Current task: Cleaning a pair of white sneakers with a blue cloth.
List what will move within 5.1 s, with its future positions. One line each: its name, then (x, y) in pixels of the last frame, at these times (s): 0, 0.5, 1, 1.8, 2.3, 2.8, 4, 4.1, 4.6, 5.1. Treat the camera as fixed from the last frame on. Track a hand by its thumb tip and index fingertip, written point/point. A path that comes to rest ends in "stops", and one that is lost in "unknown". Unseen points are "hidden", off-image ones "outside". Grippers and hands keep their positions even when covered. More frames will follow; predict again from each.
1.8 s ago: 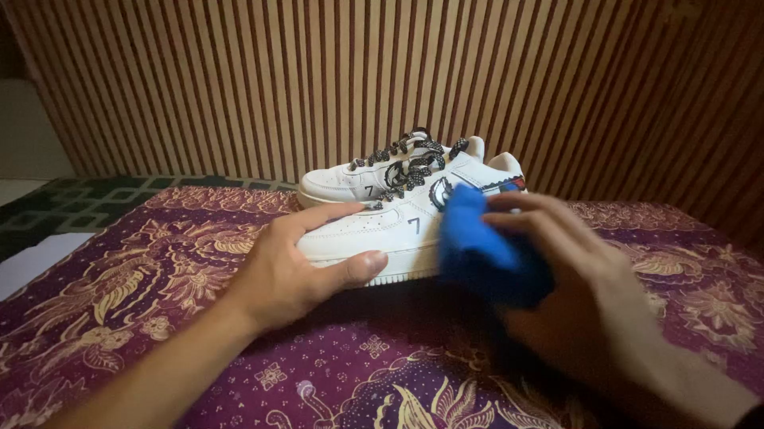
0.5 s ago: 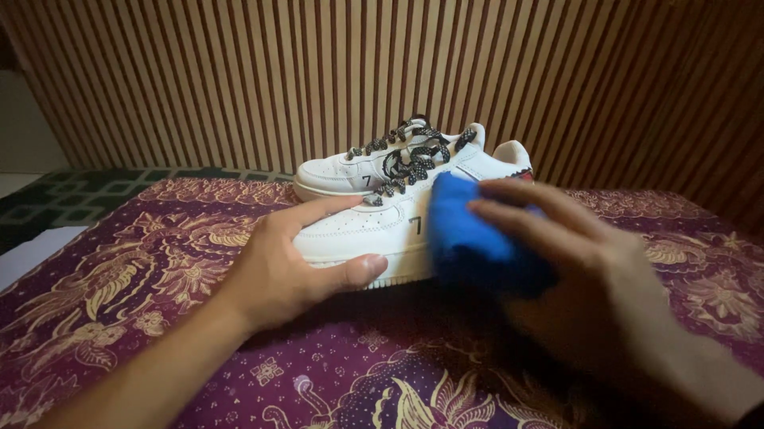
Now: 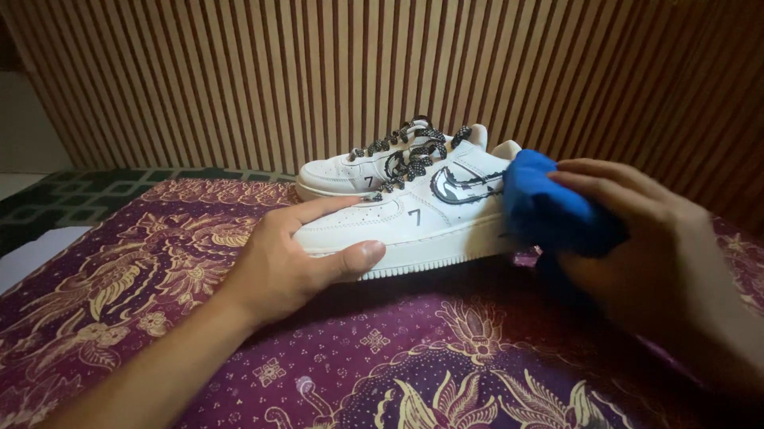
white sneaker with black laces: (420, 214) (419, 213) (431, 198) (425, 224) (427, 219) (425, 214) (419, 212) (416, 212) (417, 217) (420, 226)
blue cloth: (555, 212) (546, 218) (385, 269) (284, 318) (336, 307) (401, 290) (576, 263) (560, 263) (582, 254) (588, 255)
left hand: (373, 257)/(358, 210) (370, 256)/(351, 212) (361, 295)/(369, 213) (339, 248)/(357, 209) (350, 272)/(358, 208) (360, 288)/(362, 209) (325, 289)/(354, 209) (322, 290)/(355, 205) (321, 296)/(357, 213) (325, 302)/(361, 216)
right hand: (566, 249)/(557, 179) (555, 261)/(544, 188) (415, 323)/(382, 235) (329, 369)/(300, 284) (374, 373)/(348, 269) (418, 339)/(399, 245) (564, 296)/(569, 234) (546, 301)/(558, 229) (568, 288)/(580, 212) (580, 282)/(585, 214)

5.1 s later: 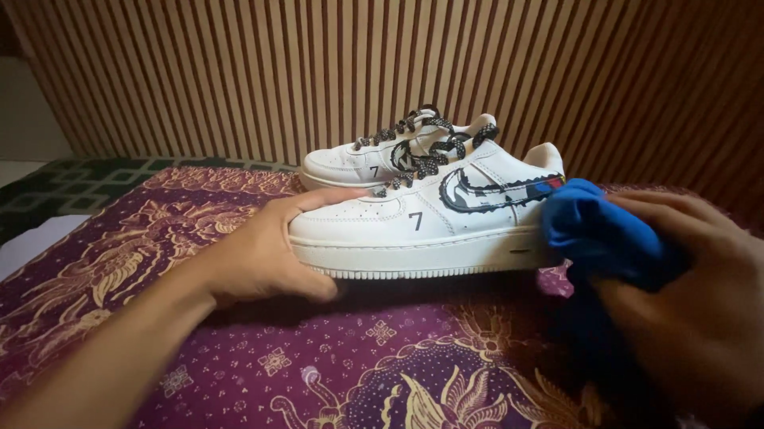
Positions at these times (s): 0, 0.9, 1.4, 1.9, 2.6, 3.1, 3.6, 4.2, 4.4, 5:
white sneaker with black laces: (430, 214) (428, 219) (427, 222) (427, 222) (438, 212) (438, 199) (447, 207) (446, 207) (459, 186) (462, 226)
blue cloth: (606, 248) (523, 233) (545, 229) (537, 229) (331, 299) (384, 269) (345, 269) (349, 273) (411, 248) (462, 292)
left hand: (329, 293)/(368, 203) (331, 297)/(370, 202) (335, 303)/(371, 196) (337, 304)/(375, 198) (353, 270)/(371, 201) (356, 276)/(371, 203) (357, 286)/(371, 200) (355, 281)/(370, 200) (355, 297)/(375, 206) (373, 302)/(379, 217)
right hand: (597, 276)/(604, 205) (508, 274)/(524, 197) (527, 240)/(541, 177) (522, 261)/(536, 185) (341, 349)/(351, 257) (382, 309)/(380, 229) (352, 309)/(349, 227) (363, 310)/(358, 232) (396, 304)/(383, 235) (443, 333)/(450, 241)

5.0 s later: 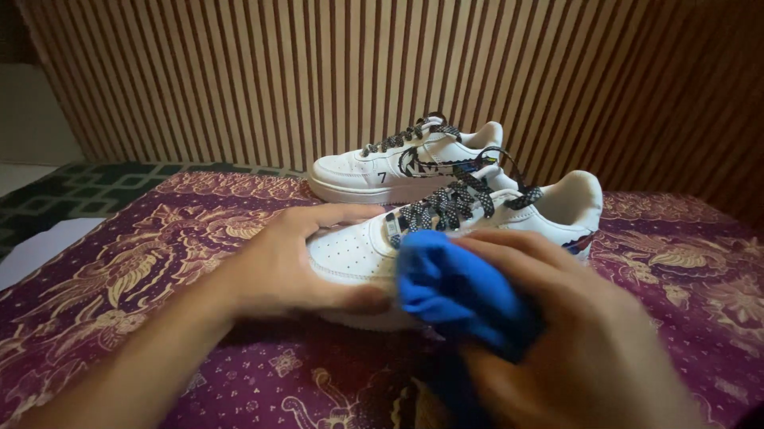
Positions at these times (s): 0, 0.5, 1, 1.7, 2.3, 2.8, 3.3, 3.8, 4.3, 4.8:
white sneaker with black laces: (463, 229) (464, 227) (452, 232) (450, 231) (448, 233) (449, 232) (450, 241) (452, 236) (452, 245) (453, 246)
blue cloth: (463, 296) (494, 300) (522, 292) (527, 291) (516, 294) (508, 293) (550, 293) (586, 275) (633, 260) (624, 273)
left hand: (374, 305)/(380, 220) (388, 311)/(390, 207) (366, 306)/(374, 208) (379, 307)/(393, 208) (375, 310)/(384, 207) (381, 311)/(389, 209) (383, 317)/(390, 214) (389, 315)/(389, 212) (386, 322)/(388, 214) (393, 318)/(392, 213)
right hand: (445, 337)/(451, 244) (481, 344)/(486, 255) (508, 336)/(516, 243) (523, 323)/(524, 247) (515, 336)/(506, 250) (496, 339)/(498, 254) (537, 334)/(548, 259) (581, 306)/(595, 234) (594, 291)/(615, 228) (612, 292)/(623, 239)

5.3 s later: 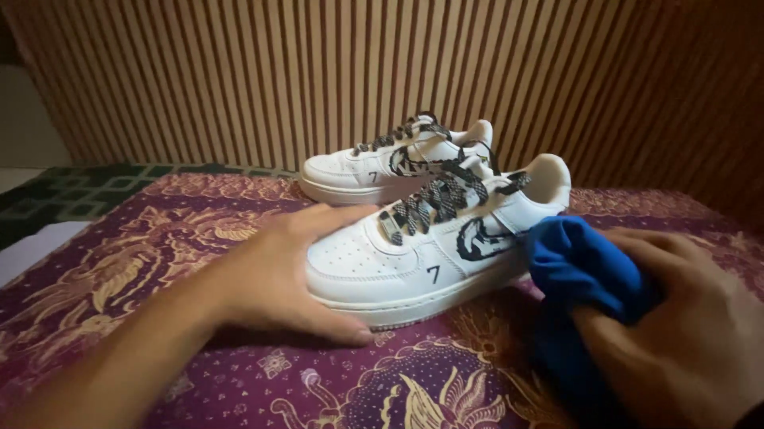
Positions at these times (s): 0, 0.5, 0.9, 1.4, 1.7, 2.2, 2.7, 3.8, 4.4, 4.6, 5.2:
white sneaker with black laces: (439, 248) (452, 245) (449, 243) (455, 239) (464, 229) (437, 220) (430, 200) (432, 208) (428, 207) (429, 206) (429, 194)
blue cloth: (585, 280) (327, 321) (307, 312) (300, 284) (345, 268) (418, 287) (445, 269) (286, 299) (516, 275) (563, 271) (586, 273)
left hand: (357, 337)/(371, 212) (356, 276)/(372, 232) (350, 267)/(372, 234) (358, 290)/(380, 246) (356, 300)/(374, 249) (366, 291)/(367, 207) (361, 267)/(362, 210) (338, 200)/(368, 226) (334, 201)/(361, 229) (333, 199)/(362, 228) (333, 193)/(378, 188)
right hand: (577, 301)/(596, 241) (350, 382)/(345, 282) (335, 356)/(332, 273) (330, 324)/(325, 253) (357, 313)/(349, 246) (422, 326)/(414, 253) (431, 311)/(432, 239) (311, 352)/(306, 260) (516, 306)/(519, 250) (554, 289)/(573, 241) (580, 276)/(589, 264)

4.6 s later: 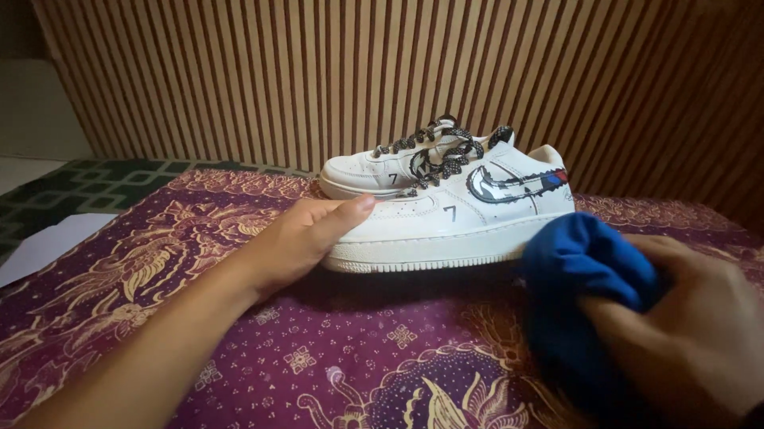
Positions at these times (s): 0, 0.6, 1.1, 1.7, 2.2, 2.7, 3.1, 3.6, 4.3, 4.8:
white sneaker with black laces: (456, 212) (459, 200) (465, 209) (443, 248) (429, 252) (446, 259) (436, 241) (400, 240) (404, 232) (396, 234)
blue cloth: (587, 284) (608, 287) (593, 290) (660, 296) (600, 293) (589, 294) (597, 277) (525, 283) (425, 364) (462, 348)
left hand: (364, 201)/(387, 231) (366, 195)/(410, 191) (431, 277)/(455, 158) (359, 251)/(459, 176) (316, 253)/(419, 171) (478, 278)/(489, 195) (465, 246)/(450, 223) (353, 166)/(345, 217) (387, 168)/(378, 207) (374, 166)/(365, 214)
right hand: (578, 301)/(598, 254) (602, 290)/(611, 279) (587, 300)/(597, 278) (630, 299)/(646, 268) (584, 317)/(587, 256) (571, 329)/(569, 255) (568, 307)/(582, 232) (499, 319)/(491, 239) (436, 397)/(412, 303) (443, 396)/(445, 288)

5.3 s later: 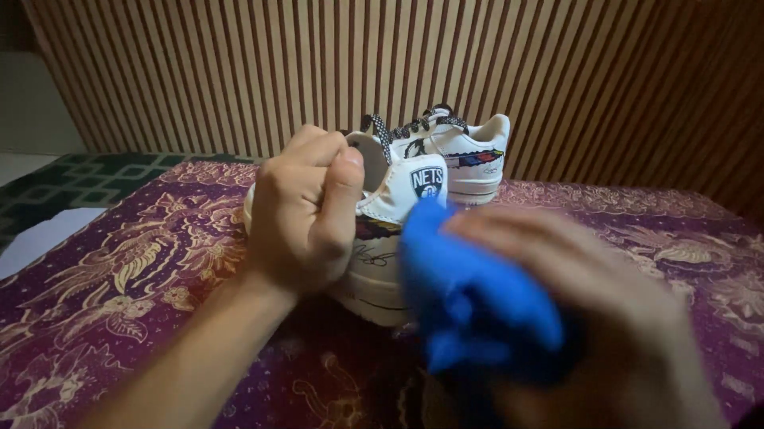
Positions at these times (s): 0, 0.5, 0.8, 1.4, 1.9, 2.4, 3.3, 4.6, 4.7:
white sneaker with black laces: (377, 226) (380, 232) (377, 221) (373, 226) (376, 237) (364, 243) (308, 215) (410, 233) (394, 233)
blue cloth: (475, 296) (505, 243) (432, 329) (473, 296) (486, 338) (474, 356) (537, 329) (585, 273) (521, 272)
left hand: (352, 156)/(346, 201) (360, 166)/(345, 208) (357, 167)/(347, 208) (356, 167)/(358, 206) (359, 177)/(350, 216) (344, 197)/(337, 223) (427, 245)/(406, 224) (241, 55)/(286, 171) (250, 49)/(289, 172)
right hand: (470, 359)/(456, 225) (471, 290)/(469, 173) (434, 283)/(418, 260) (452, 331)/(423, 225) (508, 361)/(471, 284) (489, 416)/(436, 303) (552, 360)/(531, 282) (547, 282)/(563, 206) (484, 306)/(496, 191)

